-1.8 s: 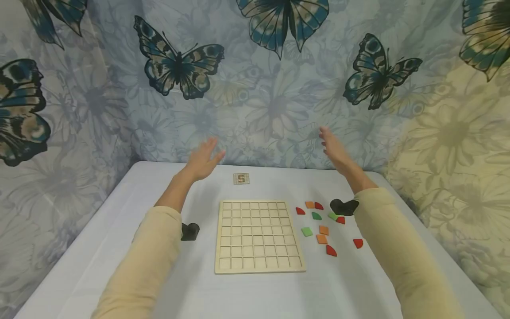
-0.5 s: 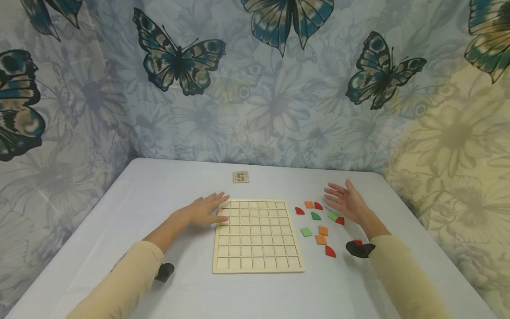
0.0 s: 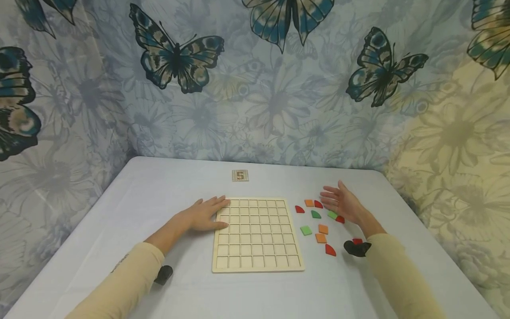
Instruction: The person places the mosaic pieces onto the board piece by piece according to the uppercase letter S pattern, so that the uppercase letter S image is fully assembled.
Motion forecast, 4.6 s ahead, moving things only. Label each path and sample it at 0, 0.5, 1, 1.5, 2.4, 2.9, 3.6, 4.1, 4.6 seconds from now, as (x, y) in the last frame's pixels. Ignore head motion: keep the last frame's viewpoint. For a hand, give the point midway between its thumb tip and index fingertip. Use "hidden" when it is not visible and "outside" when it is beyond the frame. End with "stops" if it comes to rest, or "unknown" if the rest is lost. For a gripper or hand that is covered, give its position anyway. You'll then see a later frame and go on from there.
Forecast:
red quarter-circle tile: (318, 204) (318, 204) (318, 204) (318, 203) (312, 194) (302, 197) (284, 200) (274, 204) (268, 206)
right hand: (338, 184) (325, 198) (322, 201) (322, 201) (317, 194) (308, 197) (291, 200) (281, 203) (275, 205)

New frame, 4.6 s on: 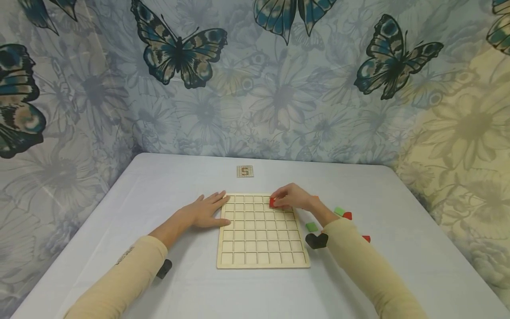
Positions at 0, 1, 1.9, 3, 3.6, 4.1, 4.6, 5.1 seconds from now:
right hand: (280, 202) (276, 205) (281, 190) (321, 183) (327, 193) (331, 204) (333, 218) (336, 224)

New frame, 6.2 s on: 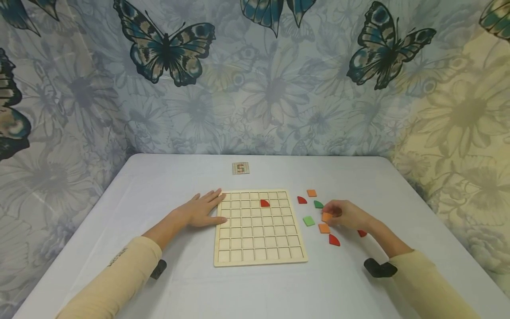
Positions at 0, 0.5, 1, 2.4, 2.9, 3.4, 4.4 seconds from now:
orange square tile: (327, 217) (327, 210) (317, 204) (278, 195) (267, 196) (262, 196) (255, 200)
right hand: (331, 220) (329, 209) (321, 202) (283, 193) (272, 195) (267, 194) (259, 196)

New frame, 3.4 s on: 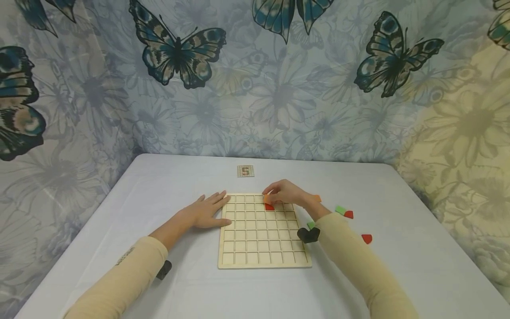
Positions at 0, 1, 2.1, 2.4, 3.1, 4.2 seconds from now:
orange square tile: (268, 199) (260, 203) stops
right hand: (273, 197) (264, 199) (268, 190) (280, 180) (305, 182) (311, 203)

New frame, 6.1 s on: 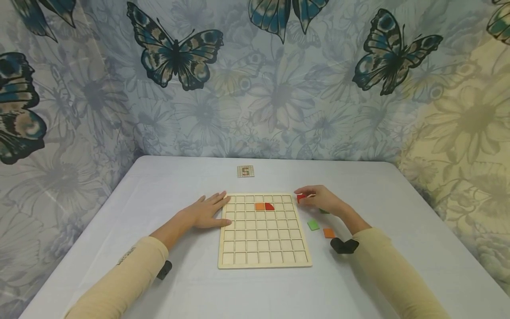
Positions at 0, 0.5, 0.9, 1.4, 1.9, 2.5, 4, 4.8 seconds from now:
red quarter-circle tile: (300, 197) (292, 193) (284, 190) (273, 191) (265, 193) (258, 195) (250, 204) (249, 205)
right hand: (305, 197) (296, 194) (289, 192) (279, 190) (272, 192) (264, 193) (254, 201) (254, 203)

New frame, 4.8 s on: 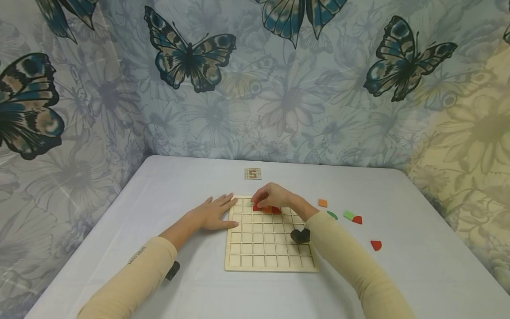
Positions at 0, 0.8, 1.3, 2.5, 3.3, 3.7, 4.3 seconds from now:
right hand: (261, 206) (262, 207) (266, 185) (312, 170) (325, 187) (328, 195) (325, 211)

